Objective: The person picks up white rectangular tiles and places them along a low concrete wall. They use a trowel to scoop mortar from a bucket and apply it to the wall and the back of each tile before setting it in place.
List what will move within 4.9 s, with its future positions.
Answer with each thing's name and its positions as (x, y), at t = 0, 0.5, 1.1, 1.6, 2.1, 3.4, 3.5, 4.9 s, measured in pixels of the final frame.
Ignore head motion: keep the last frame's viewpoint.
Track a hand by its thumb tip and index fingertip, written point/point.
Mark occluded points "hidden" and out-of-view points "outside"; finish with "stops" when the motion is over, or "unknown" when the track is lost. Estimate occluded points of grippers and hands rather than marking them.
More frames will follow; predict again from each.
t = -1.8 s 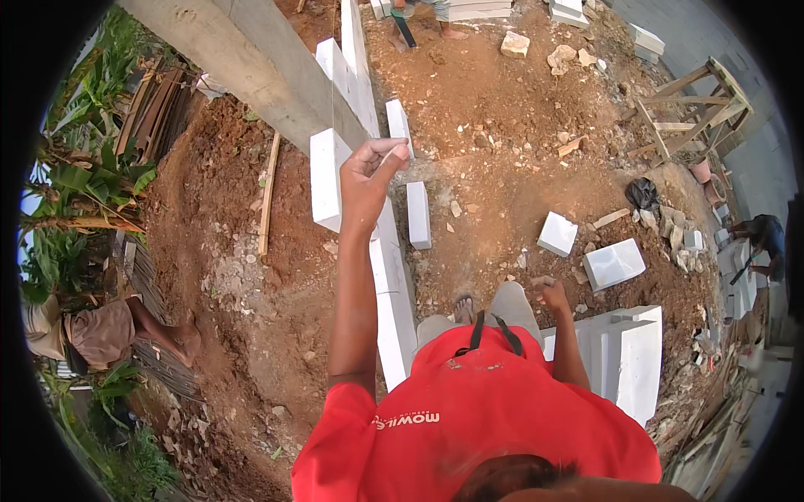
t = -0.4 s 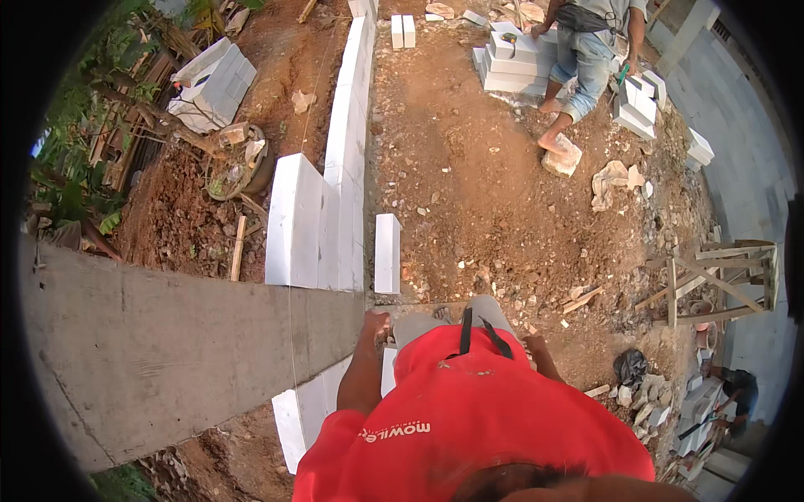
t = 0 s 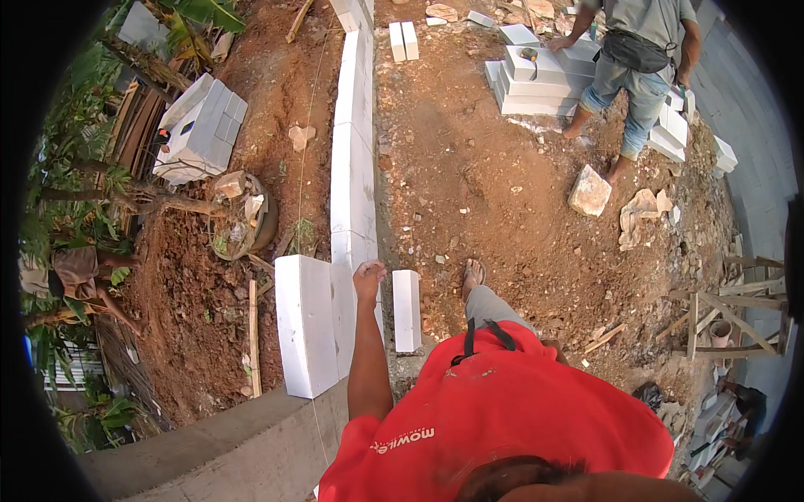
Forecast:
left hand: (376, 269)/(379, 266) (401, 319)/(402, 323) (349, 89)/(351, 91) (362, 99)/(362, 104) (377, 67)/(378, 72) outside outside (413, 17)/(412, 20)
right hand: (531, 343)/(530, 346) (463, 130)/(459, 132) (483, 162)/(483, 166) (452, 68)/(452, 71) (451, 37)/(451, 40) outside outside (492, 25)/(493, 38)

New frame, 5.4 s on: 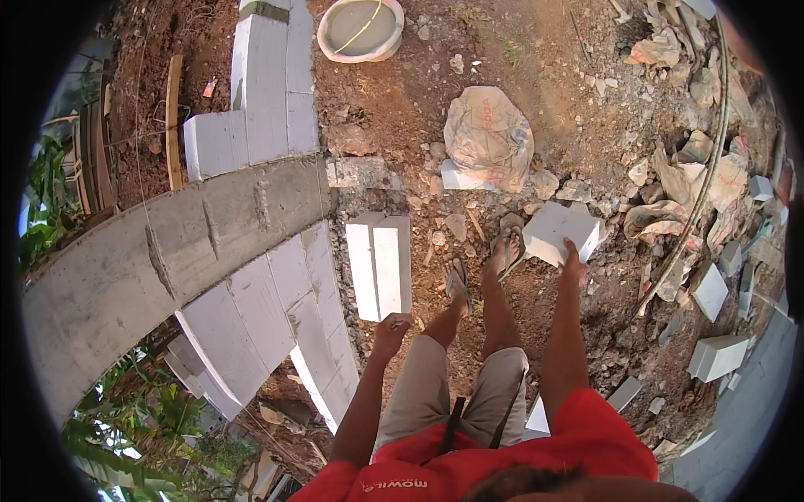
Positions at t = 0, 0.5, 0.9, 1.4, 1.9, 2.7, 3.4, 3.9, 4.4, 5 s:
white cut concrete block: (562, 235) (412, 327) (300, 396) (365, 462) (349, 475) (422, 460) (420, 451) (426, 485) (433, 478) (436, 487)
left hand: (409, 321)/(410, 318) (335, 385)/(353, 328) (282, 481)/(272, 435) outside/(366, 479) (345, 484)/(365, 482) (410, 459)/(435, 468) (404, 461)/(430, 458) (421, 485)/(440, 488) (421, 483)/(439, 483) (428, 491)/(443, 492)
right hand: (569, 239)/(579, 257) (471, 346)/(472, 294) (256, 393)/(279, 360) (324, 464)/(331, 440) (304, 426)/(312, 416) (331, 385)/(334, 378) (347, 451)/(349, 446) (350, 431)/(351, 429) (374, 473)/(376, 471) (381, 470)/(381, 468)

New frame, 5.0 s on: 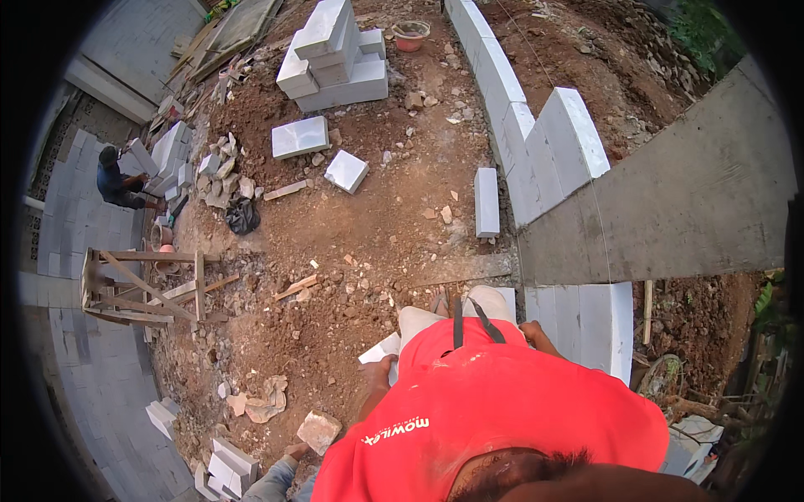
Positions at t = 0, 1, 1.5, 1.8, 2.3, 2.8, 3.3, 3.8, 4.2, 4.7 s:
white cut concrete block: (382, 354) (363, 191) (344, 44) outside (316, 5) (316, 2) outside (388, 62) (458, 105) (468, 104)
wooden-handled trowel: (407, 33) (407, 33) (407, 33) (407, 33) (407, 33) (410, 43) (393, 15) (371, 69) (351, 113) (293, 197)
left hand: (393, 357)/(361, 368) (383, 189)/(351, 204) (352, 44)/(324, 53) outside/(299, 1) (319, 1)/(296, 4) outside/(301, 3) outside/(309, 4) (386, 55)/(385, 70) (451, 100)/(479, 115) (450, 102)/(483, 103)
right hand: (514, 325)/(514, 327) (463, 91)/(462, 98) (463, 66)/(464, 70) (416, 33)/(417, 36) (400, 34)/(403, 41) (409, 36)/(412, 41) (402, 13)/(405, 15) (383, 62)/(386, 62) (359, 102)/(360, 103) (308, 171)/(299, 180)

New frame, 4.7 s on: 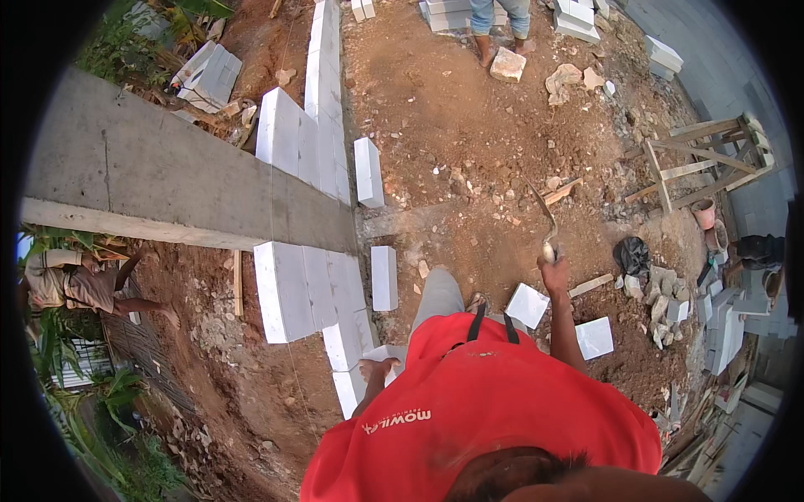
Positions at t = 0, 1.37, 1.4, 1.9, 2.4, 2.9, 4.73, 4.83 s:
white cut concrete block: (383, 360) (360, 145) (356, 144) (331, 93) (323, 41) (323, 35) outside outside
wooden-handled trowel: (548, 223) (440, 34) (433, 28) (421, 33) (413, 39) outside outside outside
left hand: (401, 362)/(368, 363) (358, 151)/(330, 168) (360, 145)/(331, 163) (343, 87)/(317, 102) (326, 39)/(306, 45) (330, 32)/(308, 41) outside outside
right hand: (541, 258)/(550, 251) (431, 63)/(439, 67) (427, 52)/(435, 55) (420, 43)/(425, 46) (402, 43)/(404, 47) outside outside outside

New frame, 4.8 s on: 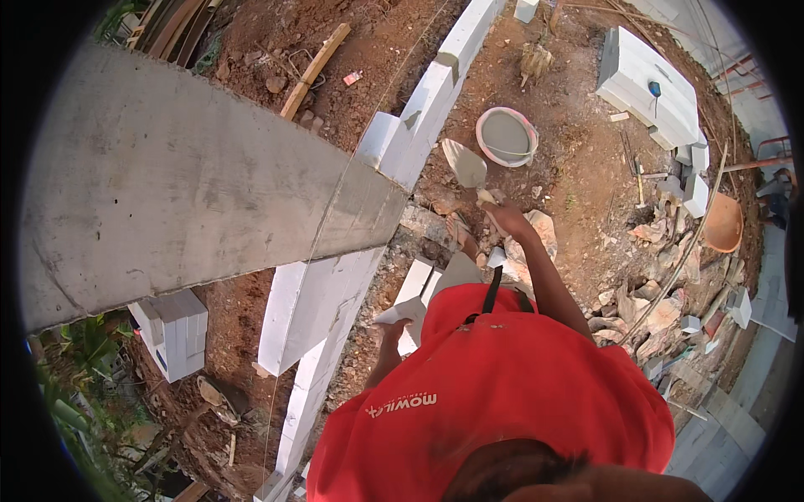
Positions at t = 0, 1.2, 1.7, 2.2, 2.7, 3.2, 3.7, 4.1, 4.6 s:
white cut concrete block: (402, 315) (446, 337) (413, 313) (411, 323) (416, 329) (415, 324) (415, 322) (410, 312) (409, 310)
wooden-handled trowel: (469, 169) (397, 146) (391, 159) (387, 161) (380, 151) (394, 161) stops
left hand: (413, 319)/(374, 321) (457, 336)/(439, 366) (418, 315)/(394, 339) (421, 326)/(396, 352) (424, 332)/(397, 362) (424, 326)/(402, 351) (422, 323)/(398, 348) (420, 314)/(393, 334) (419, 314)/(393, 336)
right hand: (477, 205)/(483, 194) (403, 175)/(411, 161) (404, 180)/(411, 167) (402, 181)/(404, 166) (396, 174)/(398, 159) (421, 172)/(417, 152) (420, 168)/(414, 155) (409, 180)/(411, 166) (419, 182)/(420, 172)

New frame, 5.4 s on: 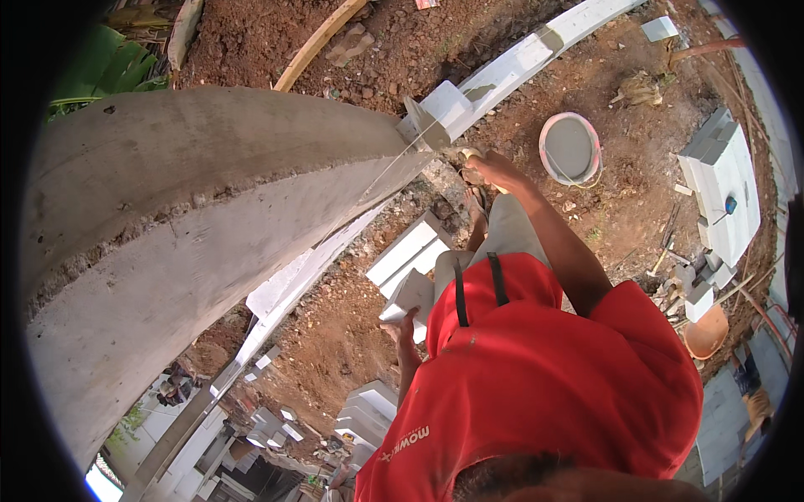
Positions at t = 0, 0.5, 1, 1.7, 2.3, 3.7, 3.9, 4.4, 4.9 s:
white cut concrete block: (408, 300) (415, 311) (411, 302) (410, 299) (420, 313) (415, 297) (412, 292) (419, 301) (417, 300)
wooden-handled trowel: (433, 132) (427, 156) (426, 151) (423, 139) (428, 150) (422, 135) (419, 100) (428, 108) (431, 113)
left hand: (416, 310)/(385, 318) (426, 321)/(395, 335) (419, 314)/(388, 326) (420, 308)/(387, 322) (429, 320)/(400, 335) (427, 305)/(398, 315) (423, 305)/(393, 313) (427, 310)/(394, 320) (428, 307)/(398, 317)
right hand: (468, 166)/(473, 164) (445, 155)/(461, 172) (441, 149)/(456, 167) (436, 136)/(452, 149) (438, 151)/(452, 166) (439, 162)/(451, 145) (435, 145)/(442, 125) (455, 146)/(444, 121) (451, 139)/(448, 134)

